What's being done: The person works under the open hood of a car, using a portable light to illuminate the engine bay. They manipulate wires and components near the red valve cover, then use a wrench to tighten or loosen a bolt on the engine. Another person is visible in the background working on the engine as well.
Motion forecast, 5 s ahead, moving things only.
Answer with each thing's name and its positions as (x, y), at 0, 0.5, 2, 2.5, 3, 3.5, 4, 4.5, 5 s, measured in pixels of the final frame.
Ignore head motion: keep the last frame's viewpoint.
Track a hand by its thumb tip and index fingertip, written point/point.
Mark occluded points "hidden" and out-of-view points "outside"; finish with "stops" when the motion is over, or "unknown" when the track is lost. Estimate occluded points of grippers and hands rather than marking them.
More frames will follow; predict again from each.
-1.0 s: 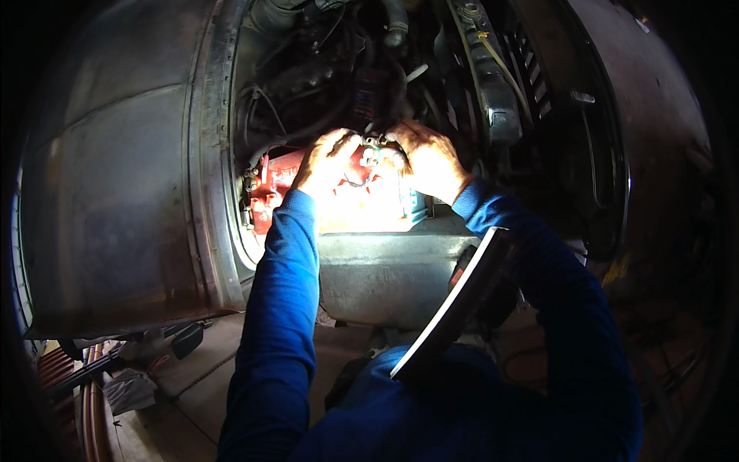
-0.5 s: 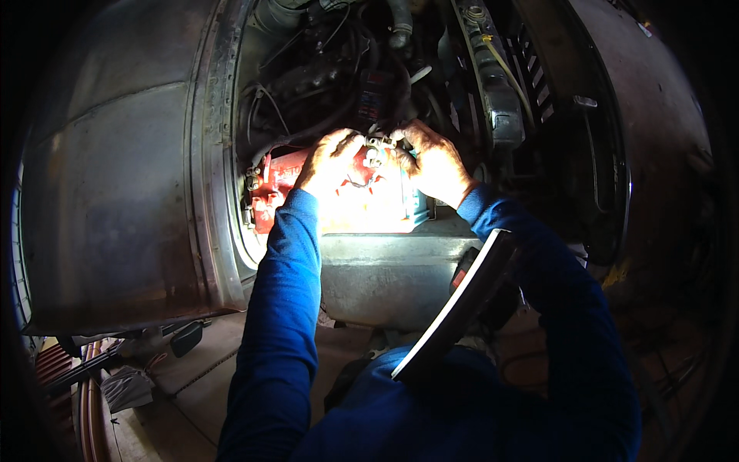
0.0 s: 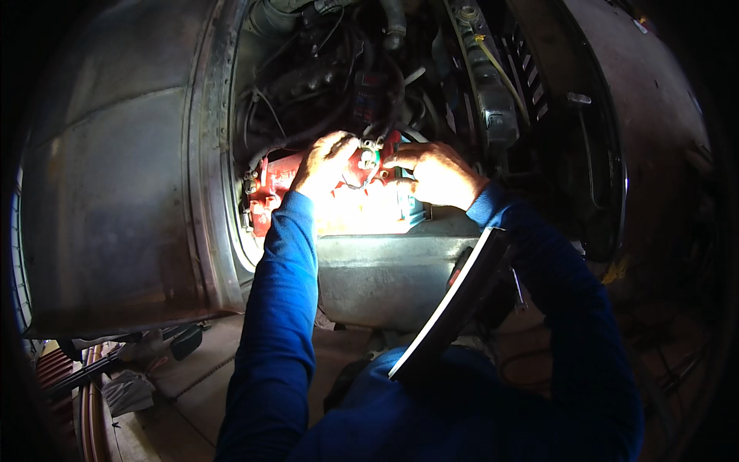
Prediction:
left hand: (356, 141)/(359, 145) (353, 142)/(357, 146) (346, 137)/(350, 142) (344, 138)/(344, 149) (354, 140)/(354, 151) (357, 138)/(359, 147) (369, 186)/(363, 177) (329, 243)/(330, 231) (333, 236)/(327, 221)
right hand: (389, 182)/(385, 166) (392, 130)/(381, 123) (402, 134)/(397, 123) (403, 135)/(395, 125) (395, 133)/(387, 123) (403, 137)/(399, 126) (456, 155)/(449, 135) (538, 273)/(540, 260) (399, 102)/(384, 87)

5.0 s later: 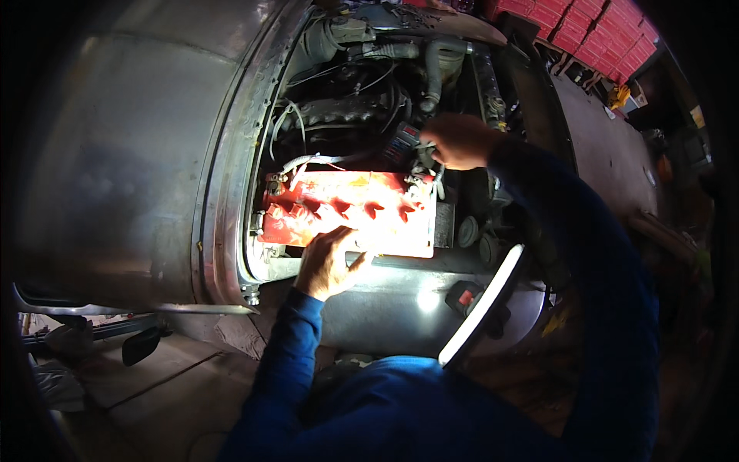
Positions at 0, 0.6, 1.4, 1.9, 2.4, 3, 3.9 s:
black battery tester with red and black leads: (401, 142) (392, 130) (369, 197) (329, 360) (401, 322) (401, 330) (401, 330)
left hand: (368, 251)/(365, 236) (342, 240)/(337, 222) (325, 246)/(295, 223) (336, 286)/(308, 256) (345, 304)/(347, 278) (346, 310)/(342, 285) (275, 91)/(269, 92)
right hand: (440, 156)/(431, 141) (407, 129)/(396, 116) (376, 217)/(390, 185) (346, 388)/(358, 343) (400, 337)/(416, 320) (495, 321)/(501, 320) (397, 166)/(396, 150)

